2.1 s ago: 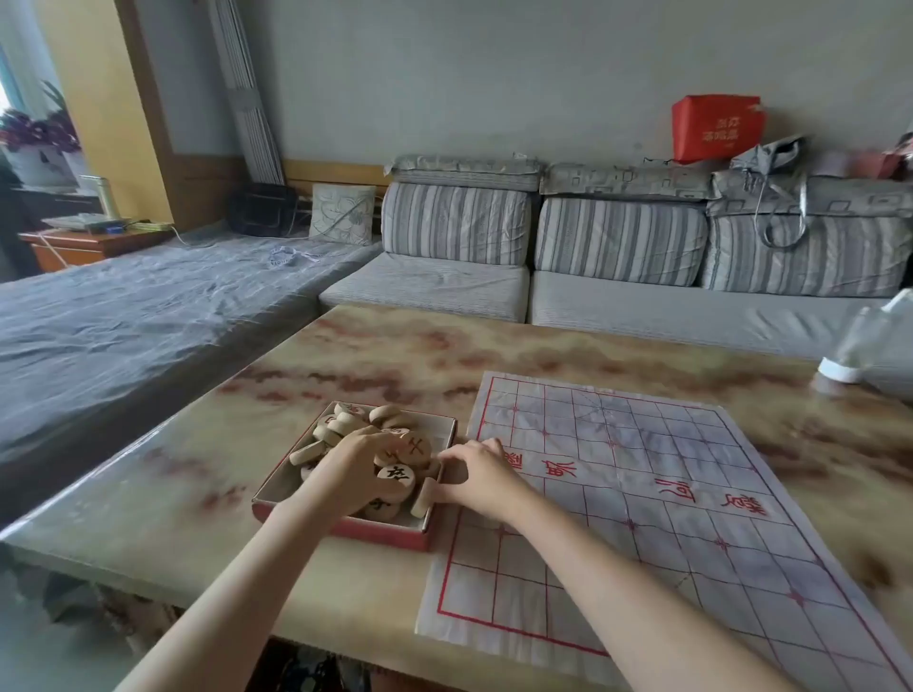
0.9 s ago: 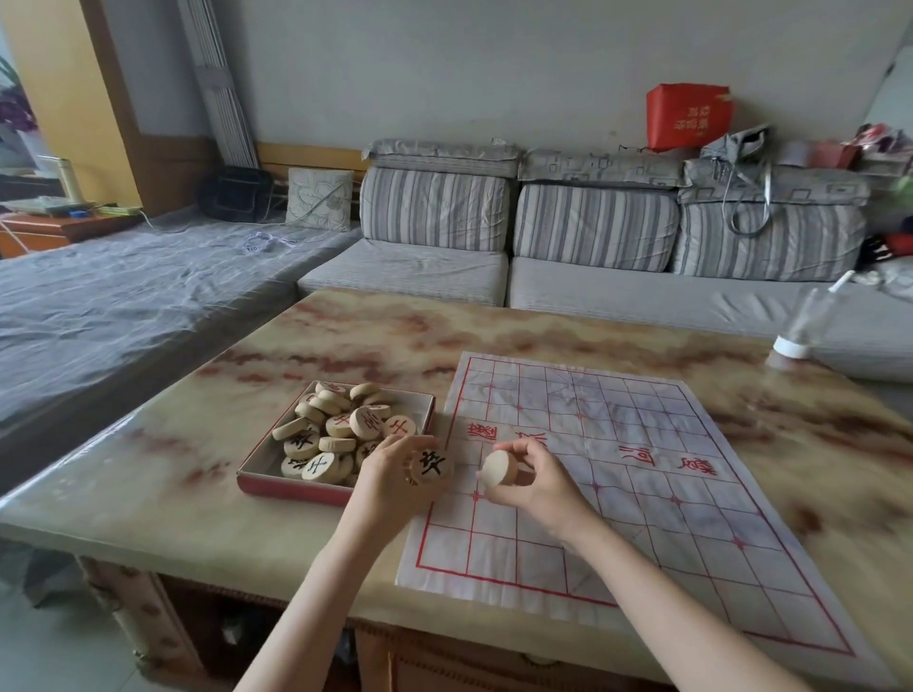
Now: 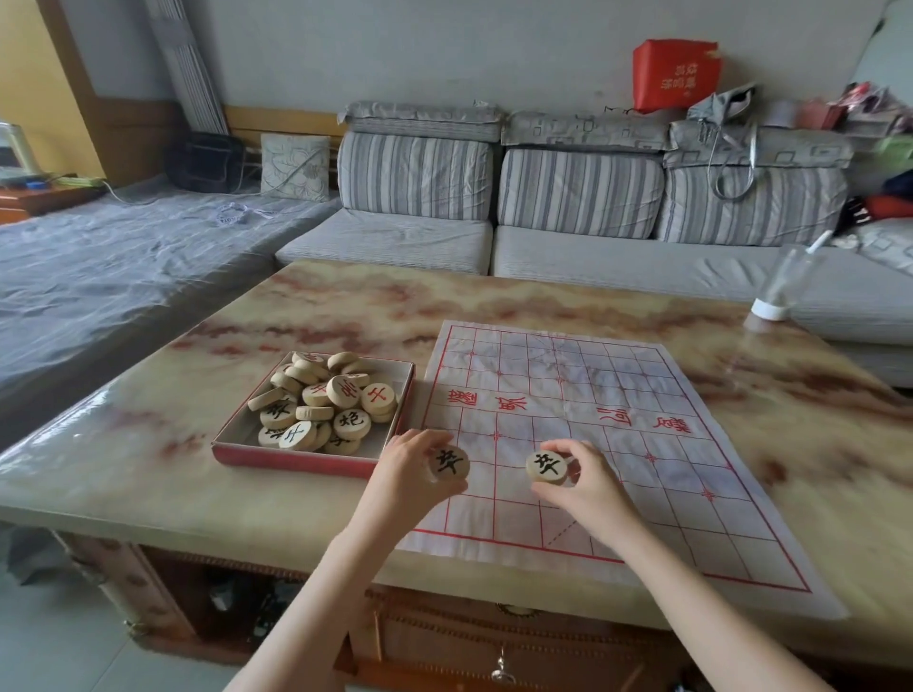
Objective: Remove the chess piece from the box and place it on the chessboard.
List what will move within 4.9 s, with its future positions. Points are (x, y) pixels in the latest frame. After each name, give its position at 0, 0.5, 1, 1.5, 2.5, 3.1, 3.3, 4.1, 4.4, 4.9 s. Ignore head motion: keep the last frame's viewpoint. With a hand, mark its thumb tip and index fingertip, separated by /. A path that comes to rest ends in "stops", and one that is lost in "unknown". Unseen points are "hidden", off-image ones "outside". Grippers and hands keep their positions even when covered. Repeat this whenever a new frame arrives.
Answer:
wooden chess piece with black 卒: (449, 464) (600, 436) (659, 449) stops
wooden chess piece with black 卒: (546, 467) (700, 454) (734, 460) stops
wooden chess piece with red 帅: (342, 391) (342, 391) (342, 391) (342, 391) (348, 391) (404, 388) (458, 385) (547, 336) stops
wooden chess piece with red 士: (377, 397) (377, 397) (377, 397) (377, 397) (378, 396) (454, 391) (518, 389) (601, 346) (585, 333) (581, 335)
left hand: (467, 481)/(454, 432) (615, 456)/(601, 415) (676, 466)/(657, 430) (638, 430)/(630, 407) (352, 403)/(354, 372) (418, 408)/(411, 370) (474, 404)/(463, 365) (558, 346)/(547, 324) (559, 339)/(546, 321) (562, 332)/(542, 317)
right hand: (530, 484)/(539, 446) (676, 467)/(698, 444) (722, 483)/(733, 453) (688, 436)/(691, 416) (374, 405)/(377, 372) (440, 405)/(444, 376) (501, 401)/(513, 369) (587, 352)/(599, 336) (575, 339)/(584, 323) (572, 338)/(582, 322)

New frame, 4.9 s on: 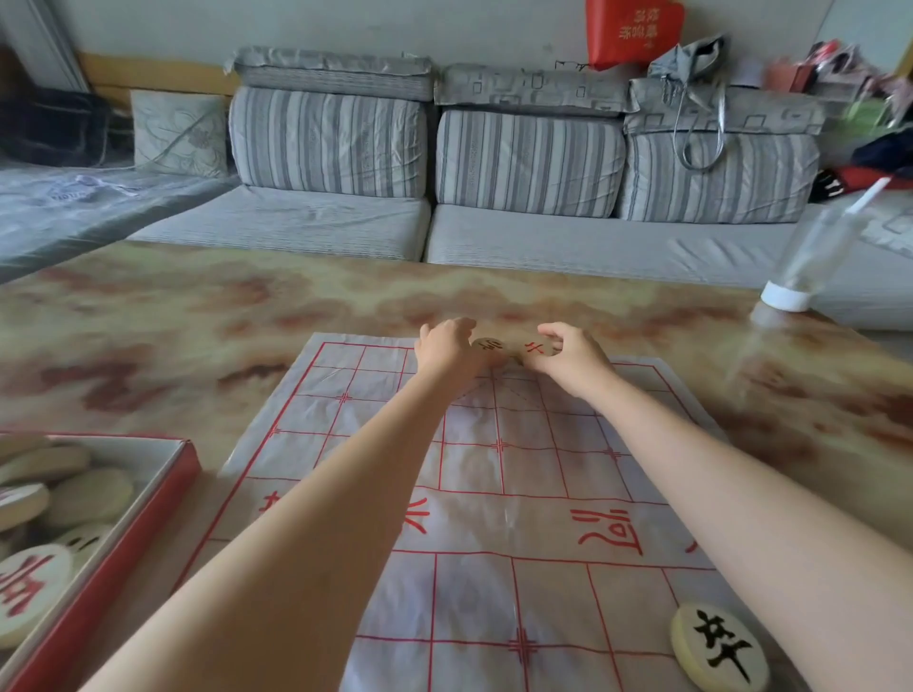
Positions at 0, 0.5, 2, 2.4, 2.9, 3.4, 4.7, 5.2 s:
wooden chess piece with red 士: outside outside outside (128, 530) (460, 467) (520, 432) (442, 347) (446, 348)
wooden chess piece with red 兵: (26, 588) (26, 588) (49, 543) (301, 504) (616, 464) (624, 436) (615, 448) (615, 448)
left hand: (505, 346)/(474, 321) (400, 339)/(417, 328) outside (158, 570)/(150, 489) (498, 506)/(470, 431) (552, 460)/(520, 394) (460, 349)/(436, 322) (464, 350)/(432, 319)
right hand: (522, 356)/(538, 327) (448, 361)/(442, 339) outside/(44, 483) (259, 551)/(290, 455) (576, 469)/(592, 426) (596, 442)/(610, 408) (561, 388)/(550, 368) (548, 396)/(536, 374)

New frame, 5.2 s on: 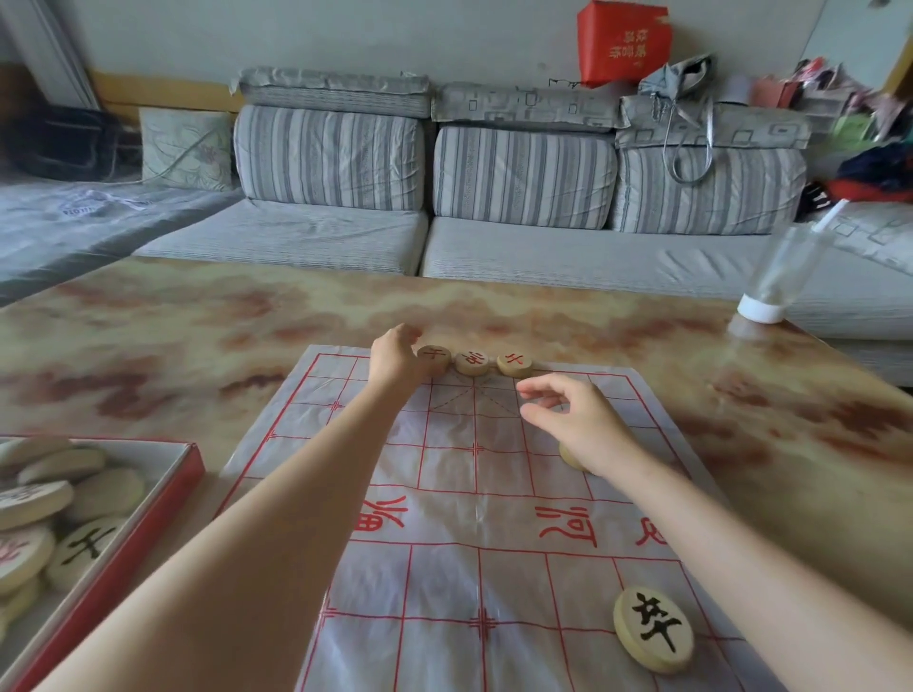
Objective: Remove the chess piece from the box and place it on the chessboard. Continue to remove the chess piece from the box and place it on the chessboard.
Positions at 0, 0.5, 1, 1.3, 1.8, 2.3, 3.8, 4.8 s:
wooden chess piece with red 炮: (11, 554) (11, 554) (11, 554) (11, 554) (6, 549) (31, 542) (630, 405) (611, 422)
wooden chess piece with black 士: (86, 551) (86, 551) (86, 551) (89, 547) (118, 529) (219, 499) (693, 481) (626, 677)
left hand: (448, 361)/(420, 332) (319, 392)/(328, 366) (7, 506)/(27, 465) (8, 547)/outside (25, 554)/(4, 467) (34, 578)/(78, 503) (637, 418)/(625, 410) (457, 519)/(487, 508)
right hand: (520, 404)/(511, 384) (410, 420)/(406, 393) (85, 557)/(101, 498) (31, 561)/(77, 488) (66, 551)/(110, 483) (155, 544)/(196, 471) (679, 510)/(684, 461) outside/(594, 621)

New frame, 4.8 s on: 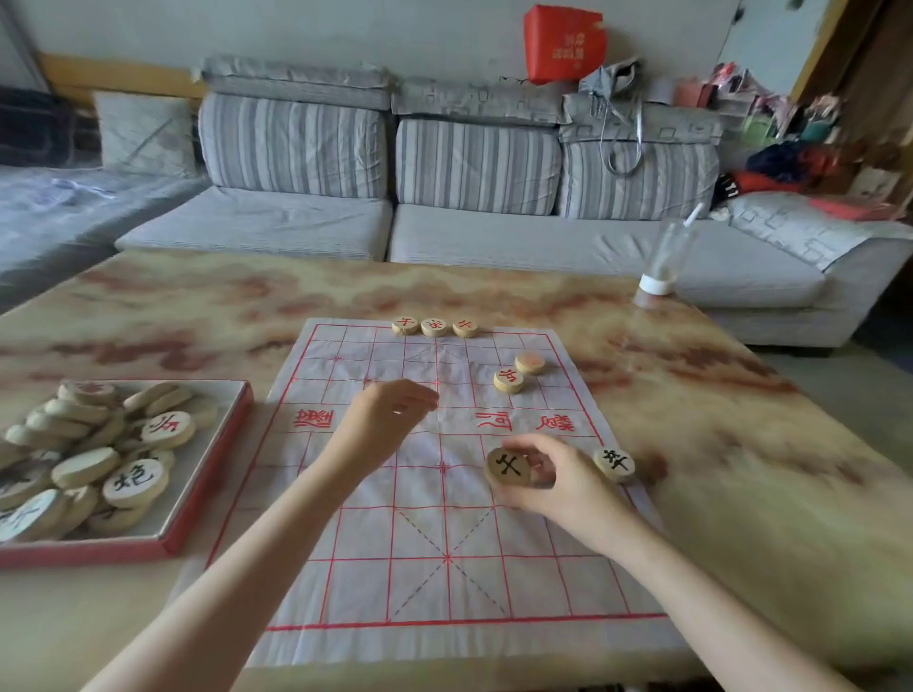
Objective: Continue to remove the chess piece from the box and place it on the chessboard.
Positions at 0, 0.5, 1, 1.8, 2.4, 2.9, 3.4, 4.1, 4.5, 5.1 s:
wooden chess piece with black 士: (508, 467) (505, 604) (507, 614) stops
wooden chess piece with black 士: (31, 517) (31, 517) (31, 517) (25, 519) (39, 505) (257, 593) (362, 608) (395, 613) stops
wooden chess piece with black 炮: (135, 482) (135, 482) (135, 482) (124, 486) (145, 465) (310, 485) (401, 509) (496, 517) (588, 503) (584, 506)
left hand: (423, 405)/(439, 400) (345, 519)/(371, 503) (276, 534)/(304, 513) (34, 514)/(17, 486) (55, 500)/(37, 489) (270, 617)/(269, 545) (383, 629)/(380, 559) (421, 612)/(412, 533) (415, 541)/(424, 507) (384, 535)/(400, 504)
right hand: (492, 493)/(495, 447) (496, 639)/(483, 568) (470, 639)/(467, 557) (101, 499)/(130, 450) (107, 487)/(124, 442) (282, 508)/(287, 454) (382, 535)/(382, 480) (482, 545)/(481, 495) (572, 524)/(582, 486) (553, 514)/(554, 471)

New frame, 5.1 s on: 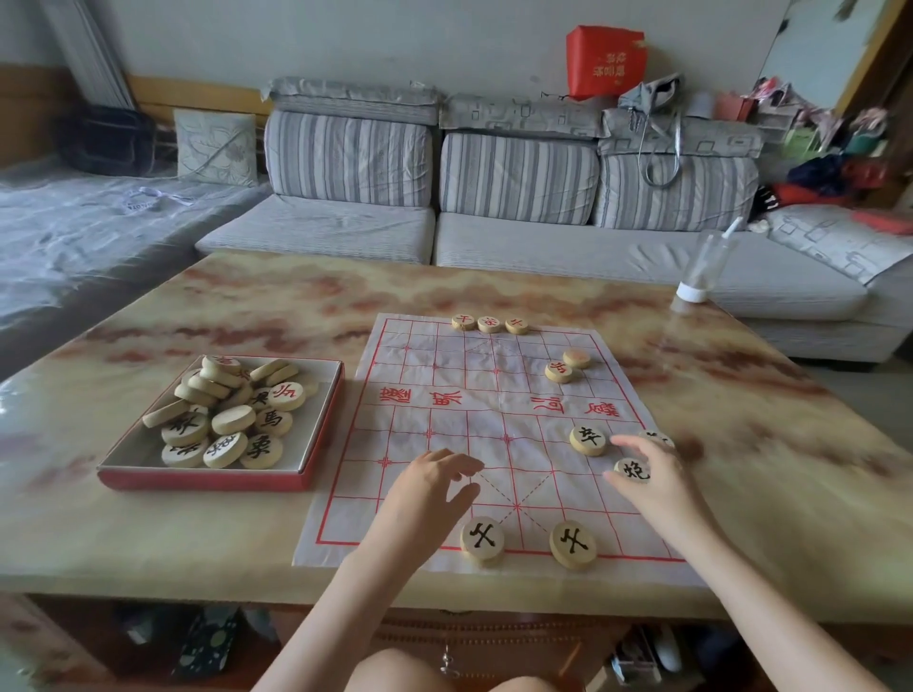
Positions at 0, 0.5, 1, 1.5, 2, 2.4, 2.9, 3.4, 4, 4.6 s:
wooden chess piece with black 象: (224, 449) (224, 449) (226, 449) (237, 448) (299, 438) (417, 520) (424, 533) (428, 541) stops
wooden chess piece with black 象: (261, 451) (261, 449) (261, 448) (273, 447) (369, 431) (488, 476) (561, 507) (647, 545) (629, 548) (632, 549)
left hand: (476, 476)/(486, 455) (299, 440)/(307, 419) (237, 438)/(211, 442) (248, 439)/(229, 430) (316, 451)/(303, 423) (438, 540)/(429, 487) (445, 544)/(432, 478) (466, 511)/(462, 478) (457, 510)/(459, 485) (337, 449)/(344, 433)
right hand: (607, 474)/(607, 441) (379, 429)/(376, 399) (255, 453)/(268, 424) (248, 451)/(270, 422) (347, 447)/(365, 413) (474, 494)/(479, 450) (553, 531)/(553, 483) (640, 577)/(640, 524) (615, 568)/(617, 510) (434, 460)/(431, 426)

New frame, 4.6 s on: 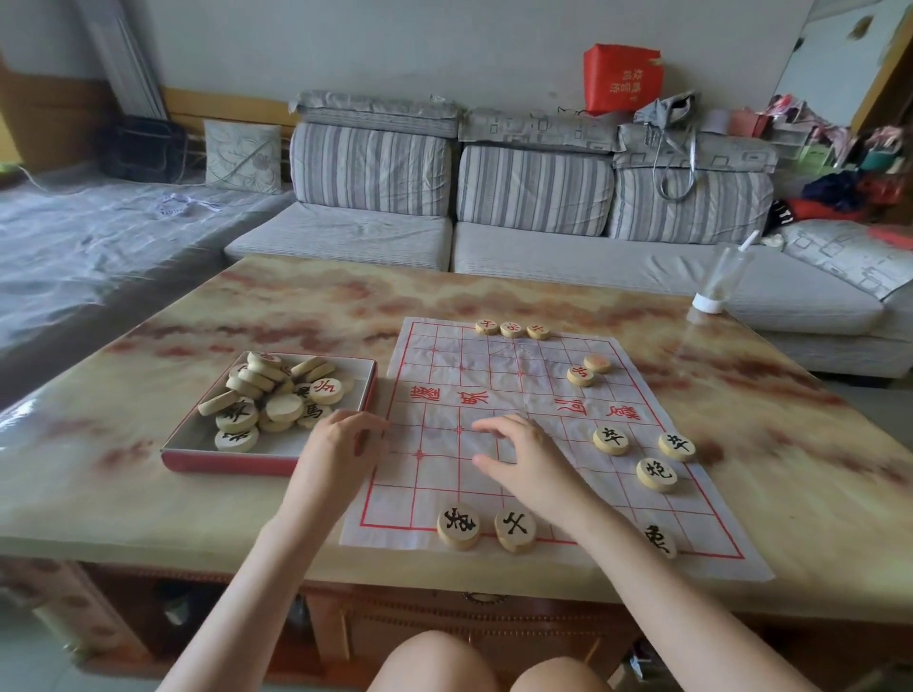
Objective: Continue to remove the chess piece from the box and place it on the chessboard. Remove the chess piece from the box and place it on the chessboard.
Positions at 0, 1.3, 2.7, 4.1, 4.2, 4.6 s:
wooden chess piece with black 卒: (284, 407) (281, 397) (445, 420) (536, 432) stops
wooden chess piece with red 兵: (325, 390) (322, 398) (530, 412) (639, 383) (648, 383) (641, 379)
left hand: (380, 439)/(386, 425) (279, 381)/(284, 371) (460, 436)/(447, 402) (546, 397)/(541, 385) (543, 391)/(543, 382) (543, 389)/(547, 381)
right hand: (473, 450)/(468, 419) (320, 409)/(321, 390) (519, 425)/(527, 393) (623, 390)/(634, 371) (634, 392)/(646, 374) (631, 389)/(640, 372)

